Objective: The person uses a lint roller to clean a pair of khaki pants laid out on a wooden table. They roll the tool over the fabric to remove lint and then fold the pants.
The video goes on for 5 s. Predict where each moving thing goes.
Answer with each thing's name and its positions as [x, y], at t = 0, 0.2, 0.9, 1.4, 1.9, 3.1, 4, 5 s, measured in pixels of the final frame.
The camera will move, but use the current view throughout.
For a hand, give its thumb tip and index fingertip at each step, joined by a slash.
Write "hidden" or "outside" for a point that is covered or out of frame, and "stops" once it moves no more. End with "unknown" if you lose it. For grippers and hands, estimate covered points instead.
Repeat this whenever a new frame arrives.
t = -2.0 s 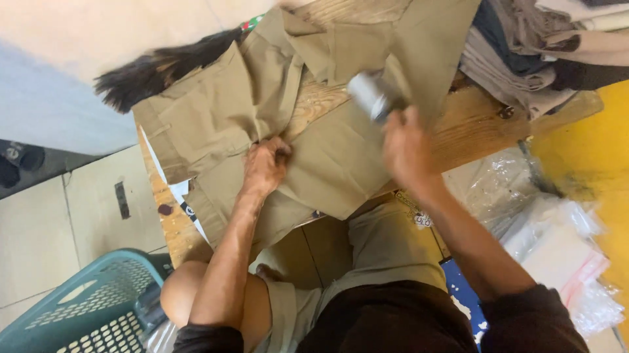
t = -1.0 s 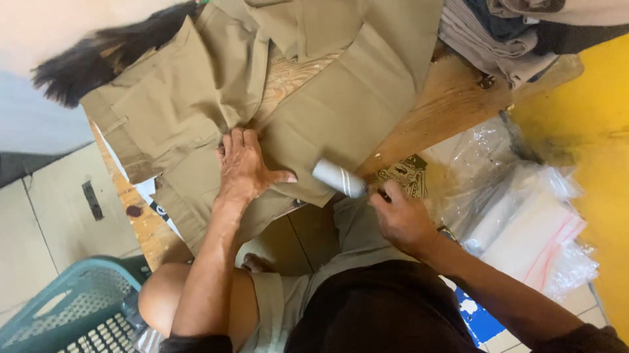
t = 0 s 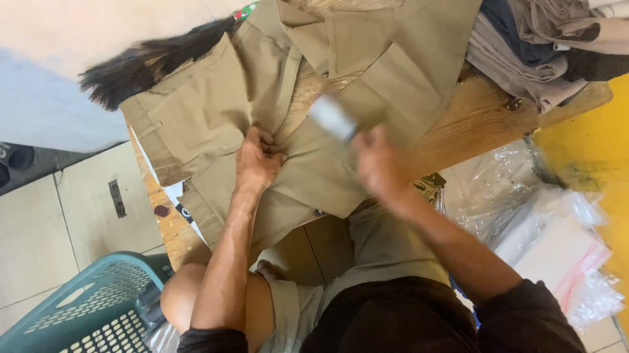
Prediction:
lint roller: [335, 119] [365, 96] [411, 122] [453, 128] [459, 78] [435, 87] [431, 102] [358, 165]
khaki pants: [283, 145] [282, 146] [279, 144] [282, 146] [273, 158] [266, 158] [268, 155] [263, 149]
left hand: [280, 156]/[271, 142] [282, 157]/[274, 143] [279, 163]/[281, 155] [372, 162]/[339, 120] [331, 212]/[314, 164] [328, 214]/[298, 152] [334, 207]/[303, 151] [332, 208]/[302, 150]
right hand: [367, 158]/[361, 143] [392, 129]/[394, 117] [414, 167]/[418, 168] [467, 172]/[466, 163] [458, 118]/[464, 115] [351, 187]/[352, 182] [436, 147]/[438, 149] [404, 194]/[408, 191]

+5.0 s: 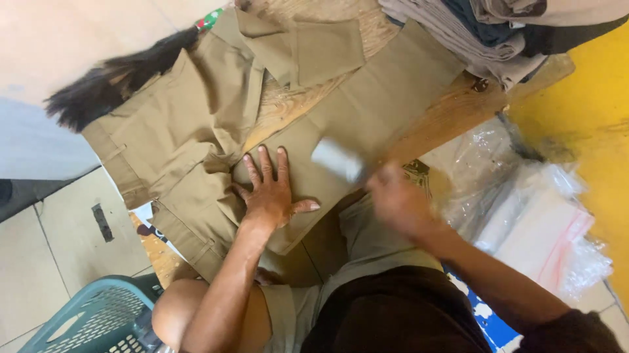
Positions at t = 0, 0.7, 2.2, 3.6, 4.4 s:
lint roller: [340, 162] [382, 71] [323, 151] [371, 123] [452, 96]
khaki pants: [242, 157] [243, 161] [247, 166] [251, 164] [255, 164]
left hand: [318, 208]/[282, 154] [318, 207]/[281, 154] [336, 178]/[302, 155] [343, 194]/[302, 138] [347, 200]/[303, 139]
right hand: [388, 184]/[392, 181] [377, 120]/[383, 116] [347, 174]/[353, 173] [393, 148]/[405, 146] [463, 147]/[465, 141]

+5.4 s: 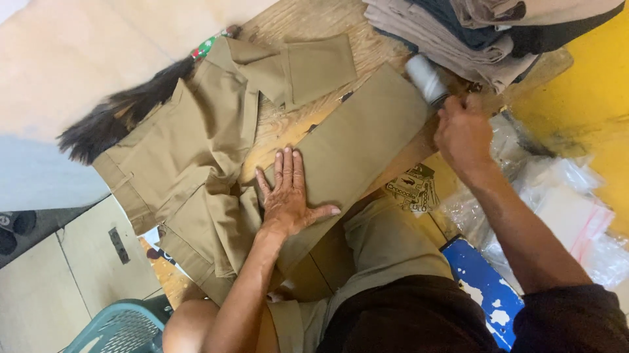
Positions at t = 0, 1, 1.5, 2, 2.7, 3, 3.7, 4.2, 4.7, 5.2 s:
lint roller: [428, 80] [368, 80] [272, 82] [297, 86] [336, 91] [343, 66] [294, 5] [253, 41] [284, 61] [303, 77]
khaki pants: [248, 184] [248, 173] [237, 172] [263, 166] [260, 186] [271, 191] [270, 187] [258, 188] [259, 195] [264, 193]
left hand: [342, 211]/[298, 151] [339, 144]/[321, 130] [219, 186]/[195, 167] [226, 184]/[203, 171] [244, 181]/[223, 154] [280, 197]/[237, 167] [268, 198]/[220, 162] [267, 196]/[211, 167] [267, 202]/[199, 175] [272, 211]/[199, 175]
right hand: [428, 124]/[441, 118] [377, 116]/[389, 114] [318, 98]/[310, 85] unknown

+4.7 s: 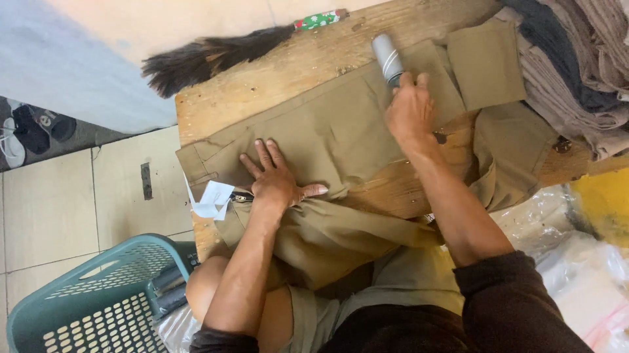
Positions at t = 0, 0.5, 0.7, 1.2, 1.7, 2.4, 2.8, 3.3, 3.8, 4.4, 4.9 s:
lint roller: [388, 61] [402, 82] [324, 178] [364, 154] [422, 118] [339, 191] [388, 147] [379, 140] [340, 145] [301, 153] [283, 141]
khaki pants: [326, 181] [332, 181] [337, 194] [328, 183] [331, 185] [331, 196] [335, 189] [335, 188] [331, 187] [335, 192] [338, 191]
left hand: [327, 190]/[268, 143] [330, 200]/[269, 143] [329, 200]/[270, 142] [327, 204]/[270, 141] [336, 201]/[333, 198] [329, 218]/[307, 174] [334, 205]/[286, 153] [332, 210]/[283, 153] [332, 210]/[281, 153] [330, 210]/[279, 153] [326, 211]/[280, 153]
right hand: [392, 96]/[393, 94] [409, 120]/[412, 122] [361, 192]/[362, 190] [392, 194]/[395, 195] [434, 151]/[438, 157] [380, 212]/[379, 217] [411, 192]/[414, 185] [413, 175]/[412, 181] [384, 167]/[382, 167] [347, 173]/[338, 157] [328, 153]/[327, 148]

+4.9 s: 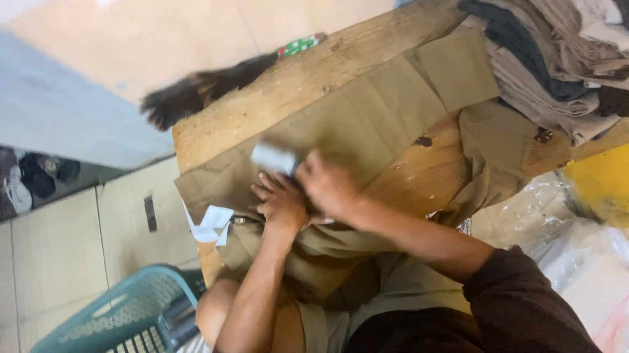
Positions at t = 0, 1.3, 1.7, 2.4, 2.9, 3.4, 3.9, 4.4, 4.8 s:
lint roller: [276, 160] [436, 112] [350, 137] [425, 94] [465, 13] [392, 97] [390, 94] [420, 101] [441, 120]
khaki pants: [334, 201] [337, 199] [324, 192] [332, 194] stops
left hand: [325, 222]/[275, 172] [333, 223]/[274, 172] [317, 138]/[301, 127] [336, 187]/[309, 154] [329, 195]/[289, 158] [328, 199]/[286, 162] [328, 201]/[286, 162] stops
right hand: [320, 167]/[319, 161] [443, 154]/[444, 146] [364, 173]/[374, 167] [419, 134]/[433, 130] [449, 59]/[474, 46] [398, 142]/[401, 129] [402, 126]/[399, 125] [419, 147]/[425, 147] [444, 158]/[448, 161]

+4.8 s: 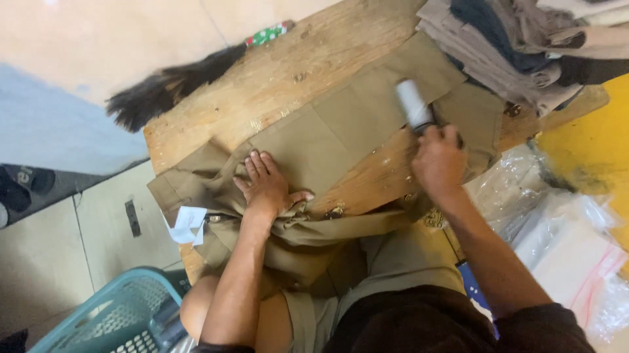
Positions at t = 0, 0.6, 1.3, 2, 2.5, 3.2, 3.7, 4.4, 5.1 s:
lint roller: [414, 105] [419, 114] [296, 170] [299, 125] [300, 175] [418, 108] [434, 104] [410, 77] [360, 83]
left hand: [310, 197]/[263, 156] [311, 201]/[263, 157] [303, 205]/[262, 156] [310, 202]/[262, 159] [308, 201]/[262, 158] [311, 200]/[263, 156] [366, 156]/[338, 120] [334, 192]/[295, 156] [331, 194]/[294, 157]
right hand: [419, 142]/[423, 146] [416, 154]/[421, 153] [332, 175]/[334, 178] [332, 162]/[324, 147] [334, 192]/[333, 185] [422, 149]/[429, 145] [439, 138]/[449, 141] [341, 193]/[334, 186] [386, 122]/[381, 115]

